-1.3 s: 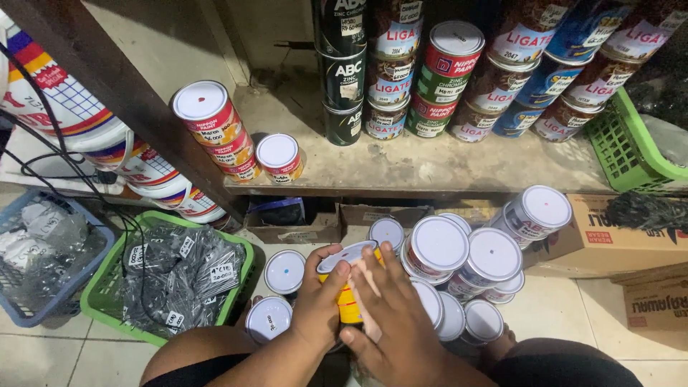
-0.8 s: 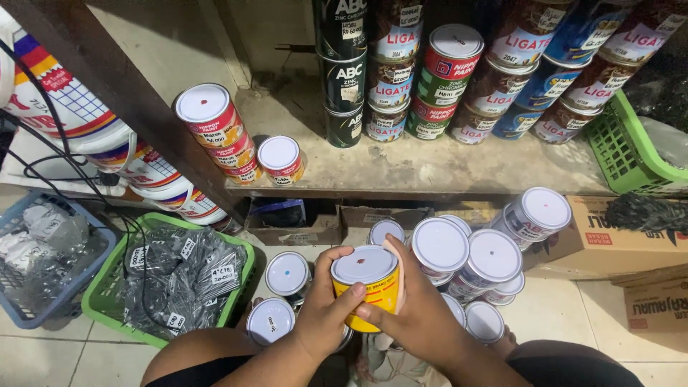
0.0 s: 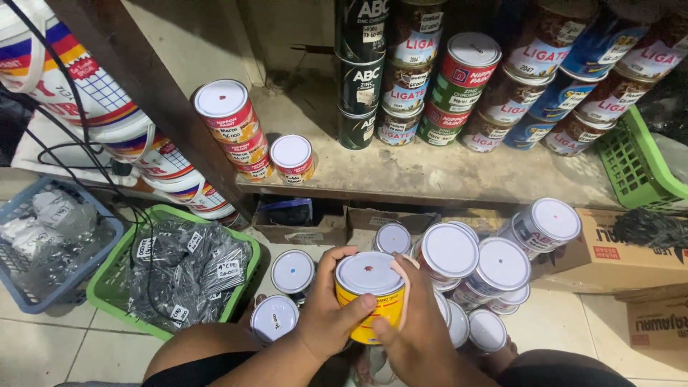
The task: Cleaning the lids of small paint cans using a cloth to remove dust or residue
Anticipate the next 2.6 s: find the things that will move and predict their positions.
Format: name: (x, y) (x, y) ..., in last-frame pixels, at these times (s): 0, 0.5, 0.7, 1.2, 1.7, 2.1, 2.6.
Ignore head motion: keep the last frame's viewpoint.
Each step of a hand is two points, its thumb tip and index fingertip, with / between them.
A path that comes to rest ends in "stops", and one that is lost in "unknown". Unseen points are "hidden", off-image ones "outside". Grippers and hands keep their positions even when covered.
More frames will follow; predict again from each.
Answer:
yellow paint can with white lid: (370, 296) (376, 302) (382, 306) (410, 286) (415, 228) (401, 221) (404, 226)
pale pink cloth: (405, 296) (401, 347) (402, 365) (405, 341) (408, 278) hidden hidden
left hand: (371, 299)/(357, 254) (375, 311)/(368, 261) (380, 323)/(372, 254) (375, 205)/(373, 182) (371, 119)/(337, 102) (374, 105)/(333, 81) (374, 98)/(328, 69)
right hand: (377, 317)/(396, 258) (384, 332)/(381, 252) (386, 341)/(382, 255) (413, 314)/(422, 238) (420, 258)/(431, 190) (400, 241)/(418, 186) (405, 231)/(418, 191)

